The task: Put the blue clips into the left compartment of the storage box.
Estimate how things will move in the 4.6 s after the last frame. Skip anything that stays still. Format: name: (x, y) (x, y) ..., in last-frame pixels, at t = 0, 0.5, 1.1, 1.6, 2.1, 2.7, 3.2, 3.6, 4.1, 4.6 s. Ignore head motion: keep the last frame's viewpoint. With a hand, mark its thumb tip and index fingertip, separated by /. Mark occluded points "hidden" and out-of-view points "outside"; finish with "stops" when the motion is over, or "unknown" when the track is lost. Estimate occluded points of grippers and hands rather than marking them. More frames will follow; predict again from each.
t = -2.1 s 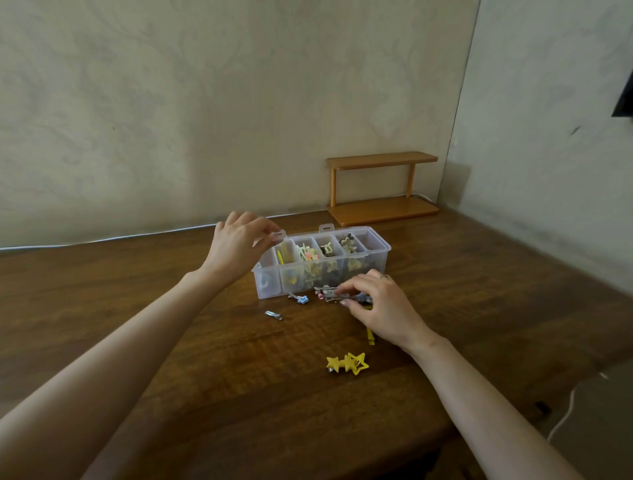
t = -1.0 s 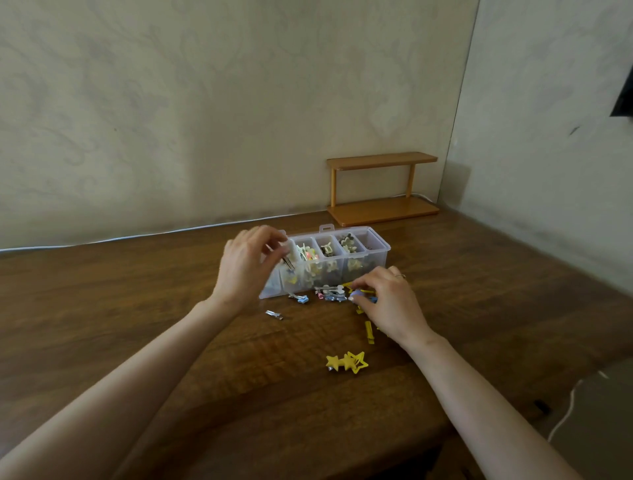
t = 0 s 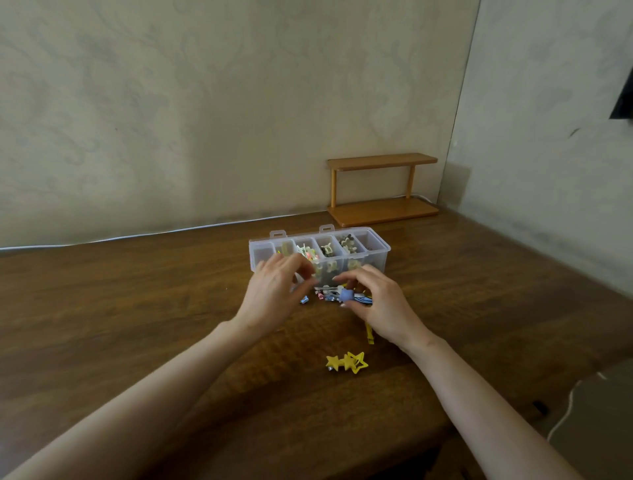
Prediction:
round periwinkle hair clip: (345, 294) (340, 298) (266, 241) (260, 263) stops
pale whitish hair clip: (328, 291) (328, 291) (328, 291) (333, 302) (337, 298) (334, 295) (336, 286) (288, 249) hidden hidden
left hand: (317, 279)/(312, 272) (336, 297)/(335, 297) (264, 241)/(259, 240) (263, 241)/(264, 243) (252, 249)/(259, 249) (299, 275)/(296, 266) (329, 290)/(326, 285) (288, 241)/(283, 243) (262, 238)/(259, 242) (273, 241)/(272, 237)
right hand: (342, 304)/(334, 279) (337, 310)/(332, 280) (336, 305)/(325, 284) (336, 313)/(325, 294) (338, 307)/(330, 291) (339, 295)/(338, 285) (344, 281)/(343, 281) (332, 319)/(328, 301) (334, 314)/(331, 306) (335, 304)/(335, 299)

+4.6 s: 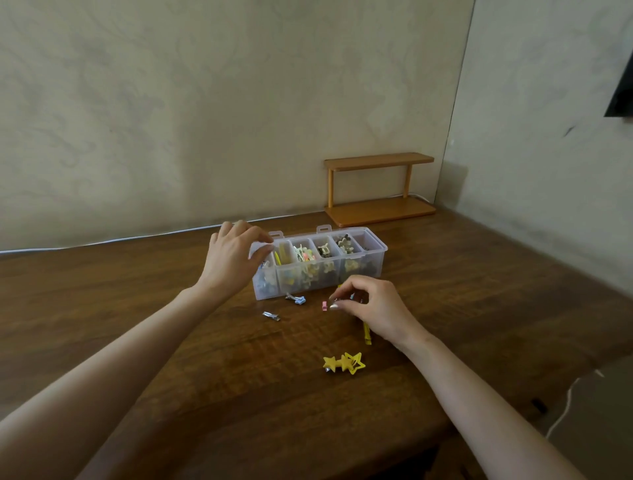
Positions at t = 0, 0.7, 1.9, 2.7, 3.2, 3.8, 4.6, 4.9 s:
blue star snap clip: (337, 301) (332, 290) (257, 256) hidden hidden hidden hidden hidden
yellow star hair clip: hidden hidden (350, 299) (350, 299) (346, 287) (333, 282) hidden hidden
left hand: (270, 242)/(269, 238) (331, 293)/(323, 285) (258, 250)/(258, 244) (260, 246)/(272, 243) (336, 294)/(334, 288) (318, 282)/(315, 282) (286, 248)/(278, 246) (315, 279)/(312, 266)
right hand: (332, 304)/(332, 299) (337, 298)/(336, 280) (354, 300)/(344, 293) (354, 303)/(341, 286) (344, 292)/(341, 271) (342, 291)/(338, 274) (360, 278)/(352, 272) (363, 277)/(355, 269)

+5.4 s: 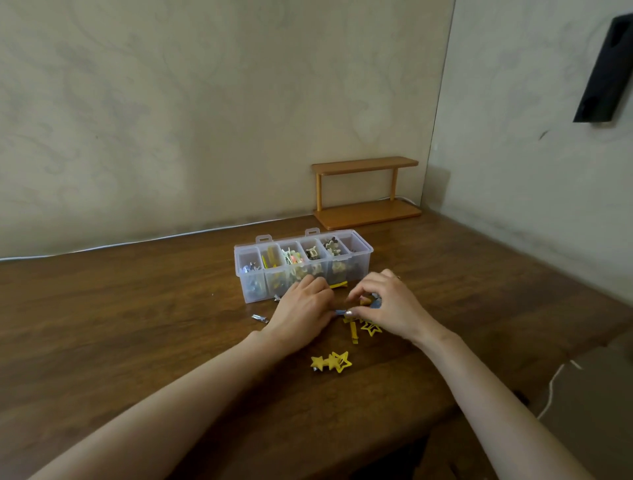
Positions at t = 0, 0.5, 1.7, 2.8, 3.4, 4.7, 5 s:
blue oval snap clip: (340, 312) (314, 284) hidden hidden hidden hidden hidden
yellow star snap clip: (350, 315) (349, 310) (354, 290) (289, 249) hidden hidden hidden
silver clip with blue decoration: hidden hidden hidden (367, 290) (365, 290) (357, 300) (339, 300)
left hand: (336, 309)/(335, 299) (304, 294)/(303, 289) (282, 230)/(283, 226) (278, 248)/(274, 249) (275, 250)/(270, 250) (356, 301)/(349, 294) (329, 297)/(327, 290)
right hand: (346, 312)/(347, 302) (343, 314)/(345, 305) (367, 285)/(361, 277) (377, 288)/(375, 274) (374, 292)/(369, 280) (362, 297)/(355, 280) (346, 314)/(350, 283)

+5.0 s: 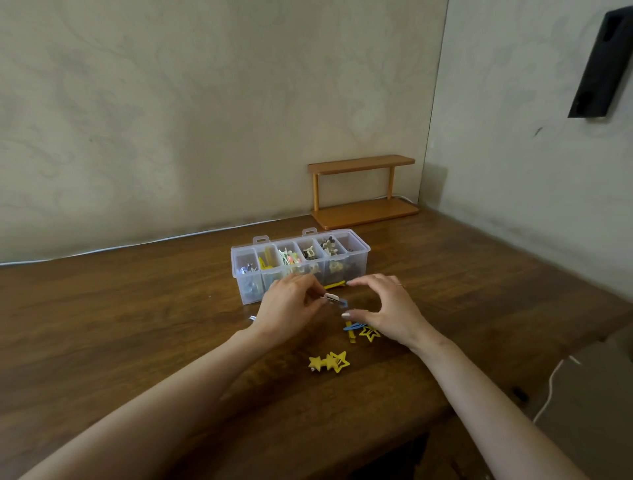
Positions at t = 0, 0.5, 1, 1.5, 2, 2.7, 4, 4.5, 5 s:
silver clip with blue decoration: (336, 300) (253, 239) hidden hidden hidden hidden hidden hidden hidden
pink and orange hair clip: hidden hidden (360, 298) (358, 291) (345, 296) (241, 254) (245, 266) stops
blue teardrop snap clip: (354, 326) (354, 326) (354, 326) (354, 326) (354, 326) (342, 314) (342, 297) (287, 243) (264, 249)
left hand: (327, 297)/(324, 290) (244, 243)/(235, 243) (249, 258)/(238, 258) (326, 289)/(318, 276) (342, 297)/(337, 292) (246, 255)/(239, 255) (333, 295)/(330, 287) (285, 241)/(286, 241) (256, 235)/(258, 234)
right hand: (343, 314)/(347, 283) (349, 310)/(351, 307) (354, 299)/(358, 292) (359, 297)/(356, 282) (353, 305)/(348, 283) (350, 312)/(345, 305) (352, 304)/(350, 289) (346, 308)/(345, 289) (339, 326)/(335, 306)

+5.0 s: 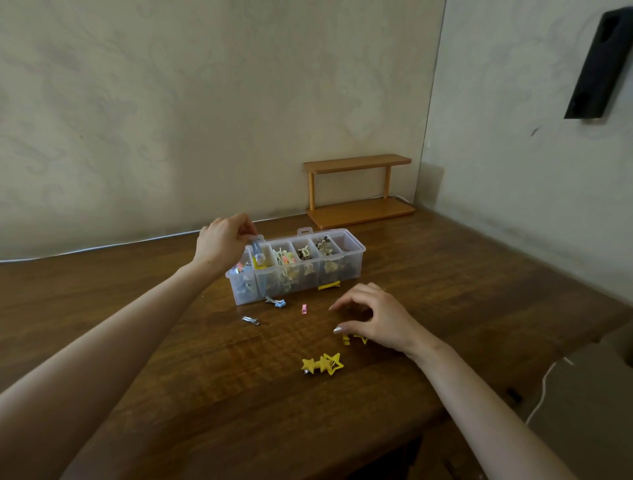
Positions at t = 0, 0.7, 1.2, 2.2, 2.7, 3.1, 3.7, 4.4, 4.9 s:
yellow bar hair clip: (346, 338) (343, 331) (328, 316) (297, 286) (241, 251) (229, 262) hidden hidden hidden
yellow bar hair clip: (329, 285) (329, 285) (329, 285) (329, 285) (329, 291) (339, 302) (338, 311) (325, 296) (232, 238)
left hand: (250, 234)/(252, 233) (264, 237)/(265, 237) (326, 297)/(329, 289) (289, 286)/(296, 282) (232, 249)/(230, 252) (225, 242)/(231, 250) (279, 268)/(280, 260) (312, 293)/(309, 293) (219, 227)/(213, 233)
right hand: (333, 327)/(330, 307) (337, 343)/(334, 321) (343, 306)/(346, 306) (335, 303)/(330, 285) (332, 304)/(330, 282) (350, 299)/(339, 290) (346, 304)/(343, 300) (340, 305)/(339, 290) (336, 307)/(335, 301)

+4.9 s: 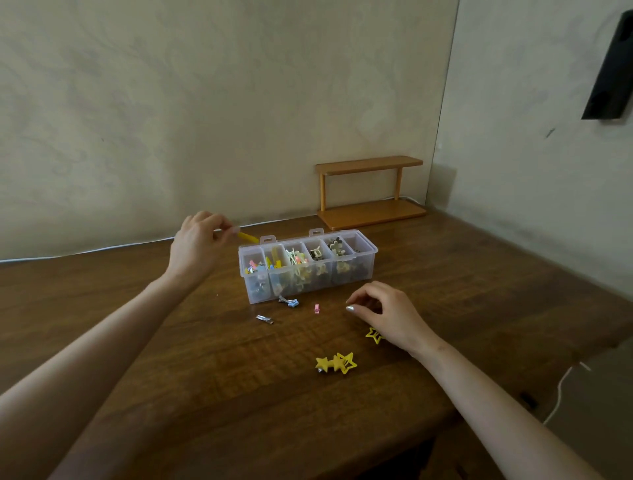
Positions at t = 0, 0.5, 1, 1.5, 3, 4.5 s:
yellow bar hair clip: (247, 238) (252, 270) stops
left hand: (234, 227)/(228, 233) (257, 249)/(252, 237) (291, 287)/(294, 276) (298, 305)/(300, 295) (254, 250)/(255, 239) (241, 249)/(238, 248)
right hand: (349, 307)/(348, 301) (349, 306)/(347, 302) (318, 309)/(321, 292) (311, 305)/(313, 305) (290, 309)/(293, 297) (269, 334)/(254, 317)

